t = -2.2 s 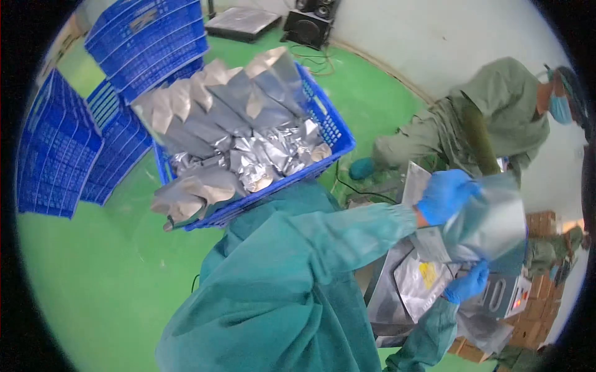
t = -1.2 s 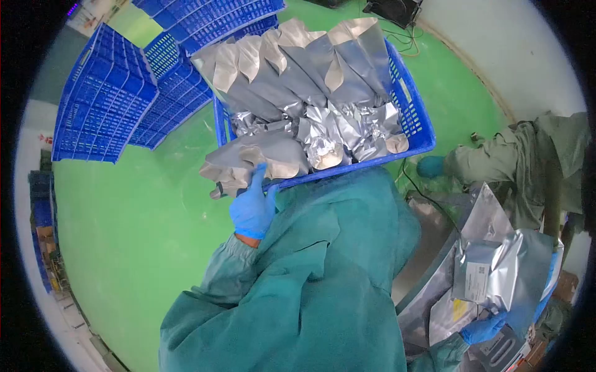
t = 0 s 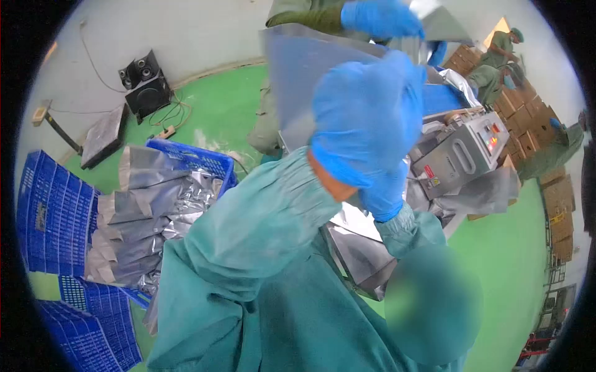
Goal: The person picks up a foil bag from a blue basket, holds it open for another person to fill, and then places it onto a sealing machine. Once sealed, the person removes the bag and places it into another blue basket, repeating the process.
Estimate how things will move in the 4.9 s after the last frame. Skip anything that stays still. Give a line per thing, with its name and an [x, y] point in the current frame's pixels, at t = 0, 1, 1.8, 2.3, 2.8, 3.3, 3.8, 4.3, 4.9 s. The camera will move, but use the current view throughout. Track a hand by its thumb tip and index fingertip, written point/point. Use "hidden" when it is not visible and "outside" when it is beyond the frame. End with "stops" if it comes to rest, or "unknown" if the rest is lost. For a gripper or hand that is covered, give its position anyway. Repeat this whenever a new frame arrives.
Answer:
silver foil bag: [312, 79] [367, 133] [353, 134] [361, 137] [385, 46] [385, 46] [385, 46] hidden hidden
silver foil bag: [158, 313] [158, 313] [158, 313] [159, 308] [152, 274] [273, 141] [351, 113] [362, 121] [333, 147]
left hand: [416, 87]/[399, 88] [329, 111]/[331, 110] [217, 229]/[210, 213] [181, 330]/[163, 325] [138, 285]/[142, 293] [256, 91]/[256, 104] [404, 141]/[400, 124] [320, 100]/[320, 103] [283, 106]/[286, 115]
right hand: [352, 163]/[362, 139] [396, 151]/[399, 142] [399, 146]/[398, 150] [406, 147]/[406, 147] [383, 161]/[382, 159] [322, 187]/[330, 141] [379, 158]/[384, 148] [390, 157]/[388, 158] [387, 152]/[382, 154]

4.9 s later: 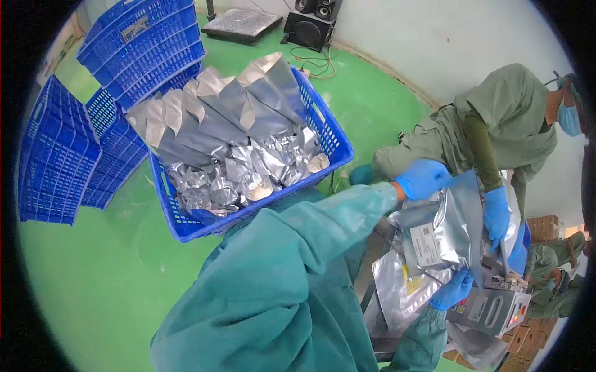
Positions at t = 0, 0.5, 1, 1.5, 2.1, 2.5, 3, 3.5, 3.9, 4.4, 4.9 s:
silver foil bag: [442, 231] [447, 227] [523, 197] [523, 197] hidden hidden hidden hidden hidden hidden hidden
silver foil bag: [276, 88] [278, 88] [308, 81] [476, 189] [473, 243] [441, 232] [448, 227] [460, 229] [542, 195] stops
silver foil bag: [259, 113] [259, 113] [259, 113] [259, 113] [259, 113] [259, 113] [259, 113] [267, 111] [373, 119] [515, 261] [496, 262]
left hand: [451, 175]/[441, 179] [271, 79]/[260, 81] [316, 72]/[305, 70] [507, 135]/[503, 135] [467, 212]/[465, 209] [456, 180]/[450, 184] [348, 135]/[342, 123] [269, 113]/[262, 114] [405, 74]/[384, 69] [535, 237]/[535, 220] [482, 265]/[495, 256]
right hand: [466, 269]/[460, 265] [467, 268]/[462, 266] [462, 268]/[460, 264] [456, 262]/[457, 251] [467, 272]/[470, 270] [469, 270]/[467, 267] [474, 269]/[464, 270] [476, 271]/[473, 266] [455, 261]/[451, 258] [491, 285]/[497, 266] [471, 250]/[478, 242]

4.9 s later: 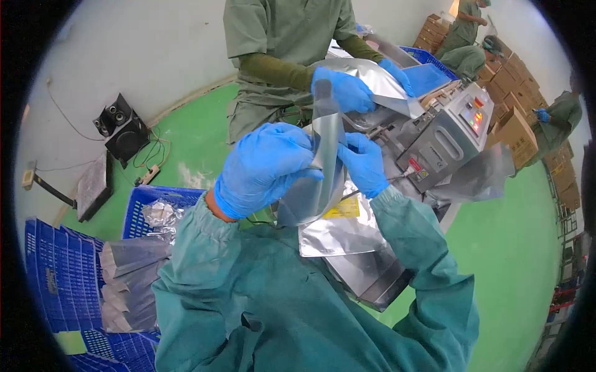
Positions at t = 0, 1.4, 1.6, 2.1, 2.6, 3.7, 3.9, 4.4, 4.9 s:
silver foil bag: [315, 163] [209, 108] [209, 108] hidden hidden hidden hidden hidden hidden
silver foil bag: [128, 265] [128, 265] [128, 265] [116, 248] [189, 170] [311, 161] [330, 162] [341, 65] [341, 65]
silver foil bag: [127, 283] [127, 283] [127, 283] [127, 283] [127, 283] [127, 283] [127, 283] [125, 276] [145, 257]
left hand: [316, 177]/[309, 159] [124, 292]/[122, 291] [147, 307]/[150, 306] [156, 315]/[153, 310] [165, 179]/[169, 171] [258, 147]/[259, 147] [177, 214]/[176, 205] [128, 277]/[131, 283] [100, 222]/[101, 224]
right hand: [340, 149]/[340, 134] [290, 200]/[290, 194] [154, 280]/[144, 266] [112, 227]/[112, 225] [170, 117]/[176, 108] [374, 153]/[371, 160] [379, 150]/[375, 155] [372, 135]/[368, 130] [188, 263]/[180, 234]

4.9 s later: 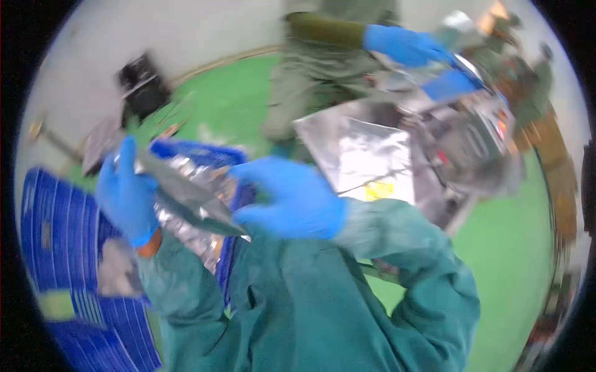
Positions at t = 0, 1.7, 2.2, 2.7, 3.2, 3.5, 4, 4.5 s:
silver foil bag: [186, 197] [376, 122] [414, 75] [414, 75] [414, 75] [414, 75] [414, 75] hidden
silver foil bag: [132, 257] [132, 257] [132, 257] [141, 246] [141, 209] [242, 149] [399, 128] [387, 125]
left hand: [135, 149]/[135, 153] [326, 108]/[328, 104] [190, 153]/[184, 150] [147, 260]/[141, 265] [114, 206]/[114, 203] [206, 118]/[209, 114] [382, 126]/[381, 109] [285, 174]/[279, 164]
right hand: [249, 205]/[244, 171] [403, 141]/[403, 134] [408, 152]/[404, 152] [381, 167]/[380, 168] [365, 168]/[365, 166] [287, 184]/[289, 143] [420, 129]/[415, 125] [419, 125]/[415, 124]

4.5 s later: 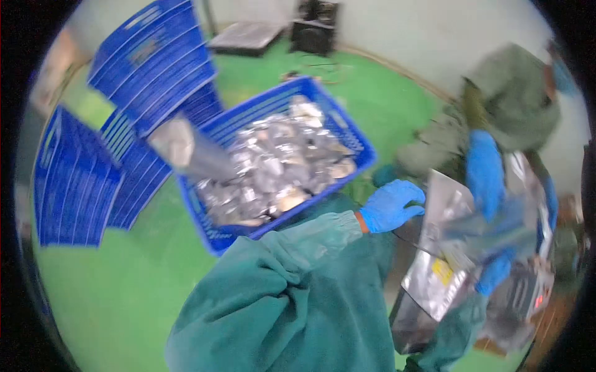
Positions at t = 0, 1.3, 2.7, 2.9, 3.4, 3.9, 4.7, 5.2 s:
silver foil bag: [484, 232] [563, 217] hidden hidden hidden hidden hidden hidden
silver foil bag: [194, 151] [361, 102] [483, 215] [490, 221] [565, 198] hidden hidden hidden
silver foil bag: [166, 144] [166, 144] [180, 148] [185, 146] [238, 110] [477, 159] [477, 208] [488, 216]
crumpled silver foil bag: hidden hidden [237, 218] [237, 218] [237, 218] [237, 218] [237, 218] [291, 192]
left hand: [417, 208]/[418, 197] [464, 132]/[443, 137] [181, 145]/[178, 154] [185, 144]/[175, 148] [231, 90]/[222, 99] [492, 228]/[492, 215] [276, 192]/[264, 199] [274, 198]/[267, 205]
right hand: [504, 252]/[501, 248] [419, 171]/[431, 151] [500, 245]/[500, 234] [499, 247]/[500, 237] [462, 231]/[474, 218] [464, 201]/[469, 197] [481, 226]/[481, 224] [491, 229]/[492, 229]

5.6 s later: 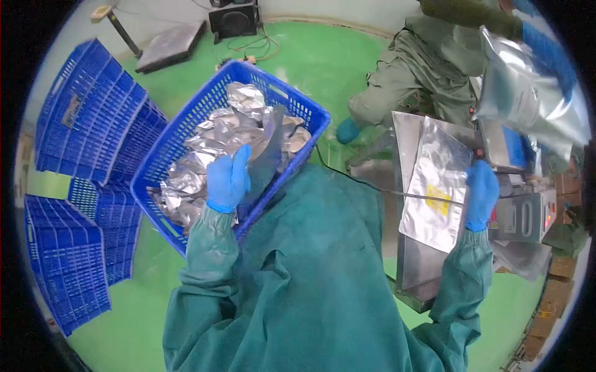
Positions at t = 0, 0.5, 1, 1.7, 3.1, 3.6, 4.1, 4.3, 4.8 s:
crumpled silver foil bag: [261, 158] [560, 190] [492, 166] [475, 162] [564, 164] hidden hidden hidden hidden
crumpled silver foil bag: [294, 139] [294, 139] [294, 139] [294, 139] [406, 105] [460, 135] [474, 145] [471, 140] [501, 138]
left hand: [246, 152]/[244, 175] outside unknown
right hand: [477, 168]/[470, 169] [413, 138]/[414, 119] unknown

